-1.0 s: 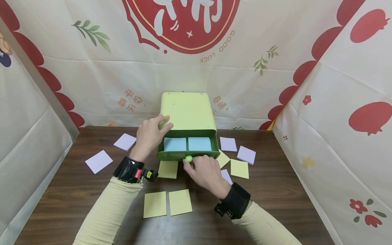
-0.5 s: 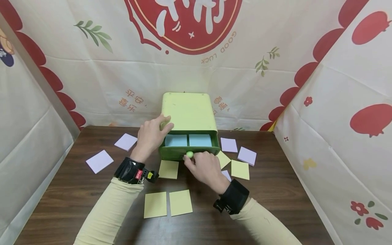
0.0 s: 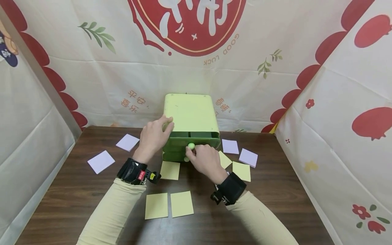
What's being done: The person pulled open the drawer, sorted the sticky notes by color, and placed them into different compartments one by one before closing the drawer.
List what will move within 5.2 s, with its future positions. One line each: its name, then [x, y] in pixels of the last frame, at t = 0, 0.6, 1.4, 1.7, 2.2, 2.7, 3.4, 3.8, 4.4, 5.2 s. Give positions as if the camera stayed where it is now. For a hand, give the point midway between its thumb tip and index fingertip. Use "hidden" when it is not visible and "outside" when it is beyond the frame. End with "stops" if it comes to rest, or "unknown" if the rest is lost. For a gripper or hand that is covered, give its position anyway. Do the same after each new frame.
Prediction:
green drawer with round knob: hidden [188, 148] [188, 148] [188, 148] [188, 148] [188, 148] [188, 149] [189, 150] [189, 153] [189, 156]
right hand: [199, 154] [198, 147] [198, 146] [199, 149] [197, 157] [195, 155] [196, 155] [197, 157] [198, 162] [198, 171]

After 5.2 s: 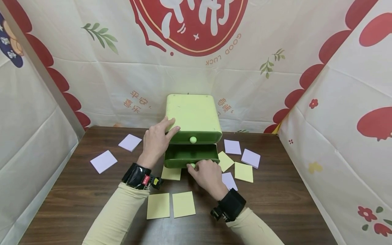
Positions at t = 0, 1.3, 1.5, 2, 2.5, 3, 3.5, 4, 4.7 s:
yellow sticky note pad: [171, 171] [171, 171] [171, 171] [171, 171] [172, 177] [183, 182] [198, 185] [204, 191] [206, 193]
right hand: [200, 171] [200, 180] [199, 184] [181, 190] [181, 189] [195, 190] [210, 193] [216, 195] [212, 189]

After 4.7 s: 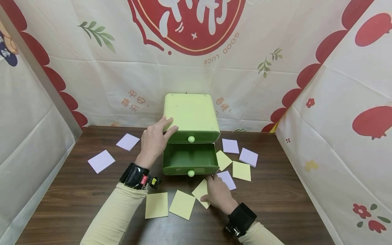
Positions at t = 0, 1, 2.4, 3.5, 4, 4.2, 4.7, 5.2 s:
yellow sticky note pad: [204, 193] [209, 194] [227, 181] [229, 153] [216, 148] [208, 148] [198, 154] [199, 160]
right hand: [210, 188] [217, 189] [236, 176] [236, 147] [223, 144] [216, 146] [204, 149] [203, 157]

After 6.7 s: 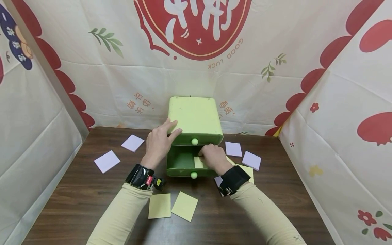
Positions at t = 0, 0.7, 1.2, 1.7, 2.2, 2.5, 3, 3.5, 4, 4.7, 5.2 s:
right hand: [208, 158] [209, 156] [206, 162] [195, 178] [186, 194] [185, 198] [184, 204] [186, 204] [188, 205] [188, 204] [190, 200]

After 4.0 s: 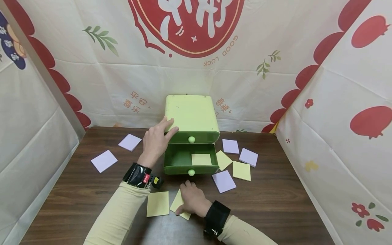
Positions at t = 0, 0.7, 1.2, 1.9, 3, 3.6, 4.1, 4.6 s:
yellow sticky note pad: [183, 205] [182, 205] [183, 205] [183, 204] [181, 186] [183, 174] [183, 163] [182, 156]
right hand: [185, 203] [186, 201] [187, 198] [185, 194] [184, 177] [188, 163] [189, 153] [188, 146]

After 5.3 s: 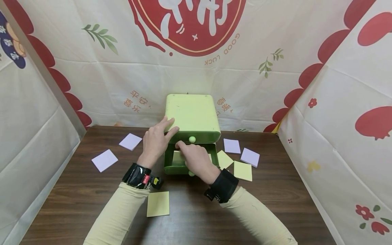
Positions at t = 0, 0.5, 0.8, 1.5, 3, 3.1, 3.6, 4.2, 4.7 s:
right hand: [186, 150] [183, 153] [185, 152] [185, 156] [187, 160] [186, 164] [177, 187] [170, 199] [165, 203]

